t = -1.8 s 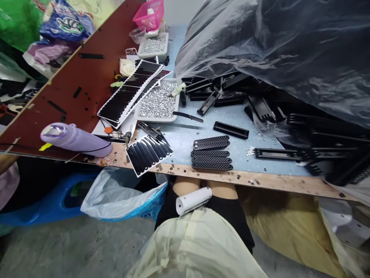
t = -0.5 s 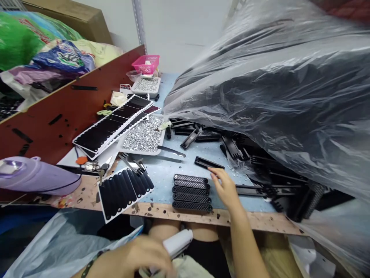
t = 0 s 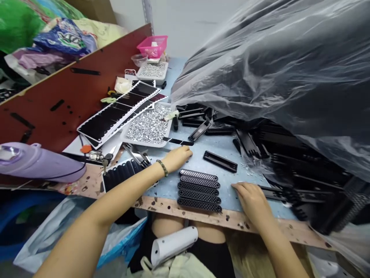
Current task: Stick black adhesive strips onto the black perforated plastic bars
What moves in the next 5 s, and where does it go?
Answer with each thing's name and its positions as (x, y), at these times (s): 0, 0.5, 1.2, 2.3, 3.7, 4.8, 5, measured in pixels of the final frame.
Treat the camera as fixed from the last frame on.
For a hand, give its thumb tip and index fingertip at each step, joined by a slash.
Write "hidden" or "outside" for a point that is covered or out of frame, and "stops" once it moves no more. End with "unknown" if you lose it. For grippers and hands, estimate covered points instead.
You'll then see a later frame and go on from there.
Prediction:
left hand: (189, 156)/(191, 157) (175, 159)/(178, 160) (178, 181)/(183, 168) (189, 181)/(185, 185) (175, 177)/(177, 177) (175, 194)/(178, 176) (182, 209)/(178, 175)
right hand: (238, 191)/(232, 187) (193, 181)/(190, 180) (188, 177)/(185, 183) (195, 183)/(191, 174) (185, 179)/(183, 181) (189, 186)/(183, 182) (185, 189)/(181, 186)

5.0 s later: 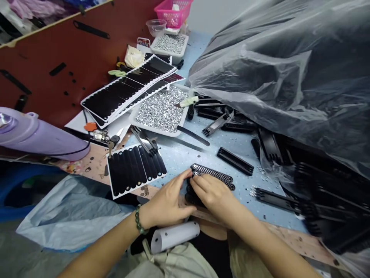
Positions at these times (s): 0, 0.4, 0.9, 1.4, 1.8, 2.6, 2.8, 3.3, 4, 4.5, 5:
left hand: (191, 206)/(191, 170) (192, 202)/(188, 166) (195, 204)/(189, 167) (192, 201)/(190, 167) (194, 204)/(189, 168) (195, 205)/(188, 166) (194, 204)/(188, 166) (192, 203)/(188, 167) (193, 209)/(189, 170) (173, 121)/(172, 117) (182, 130)/(183, 130)
right hand: (198, 187)/(192, 183) (191, 188)/(194, 188) (197, 185)/(195, 184) (198, 195)/(192, 182) (198, 189)/(190, 180) (197, 184)/(197, 185) (202, 189)/(196, 185) (201, 193)/(193, 183) (206, 187)/(197, 176) (212, 180)/(207, 176) (227, 188)/(223, 187)

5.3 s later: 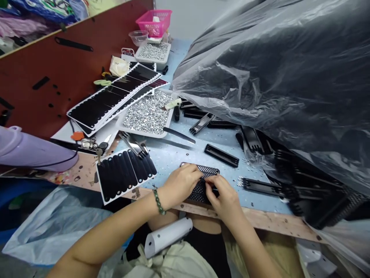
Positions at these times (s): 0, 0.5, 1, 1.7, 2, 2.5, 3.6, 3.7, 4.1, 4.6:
left hand: (198, 179)/(203, 178) (188, 185)/(191, 184) (180, 191)/(184, 189) (174, 203)/(180, 196) (175, 201)/(181, 195) (174, 202)/(180, 195) (182, 183)/(190, 176) (190, 178)/(197, 175) (198, 171)/(197, 174) (211, 170)/(211, 171)
right hand: (210, 184)/(206, 183) (205, 183)/(201, 179) (198, 186)/(194, 185) (190, 191)/(184, 188) (187, 191)/(180, 186) (186, 191)/(179, 188) (213, 184)/(207, 178) (207, 181)/(202, 177) (226, 172)/(223, 173) (225, 177)/(218, 173)

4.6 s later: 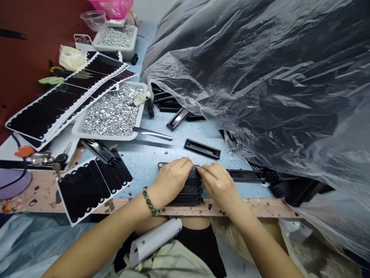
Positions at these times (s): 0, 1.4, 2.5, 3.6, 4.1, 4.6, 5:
left hand: (189, 168)/(190, 169) (202, 179)/(203, 178) (199, 200)/(192, 172) (171, 178)/(177, 176) (189, 187)/(193, 188) (192, 189)/(194, 190) (193, 204)/(203, 196)
right hand: (204, 174)/(197, 170) (219, 175)/(211, 167) (207, 181)/(202, 178) (188, 176)/(184, 175) (203, 186)/(199, 186) (206, 193)/(197, 186) (213, 200)/(204, 193)

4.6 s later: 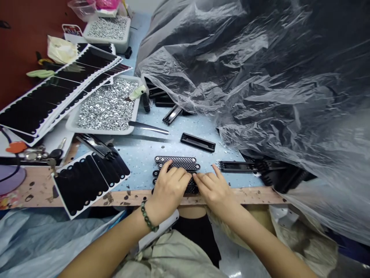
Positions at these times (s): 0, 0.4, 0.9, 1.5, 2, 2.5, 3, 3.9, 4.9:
left hand: (188, 179)/(190, 181) (190, 194)/(199, 185) (183, 194)/(192, 185) (183, 195)/(191, 185) (181, 195)/(191, 186) (181, 196)/(190, 185) (182, 196)/(190, 185) (182, 202)/(181, 177) (153, 175)/(156, 176)
right hand: (202, 183)/(193, 177) (208, 189)/(200, 183) (200, 186)/(195, 184) (199, 186)/(195, 184) (201, 191)/(194, 184) (199, 189)/(195, 191) (198, 187)/(195, 185) (196, 188)/(190, 180) (166, 173)/(161, 172)

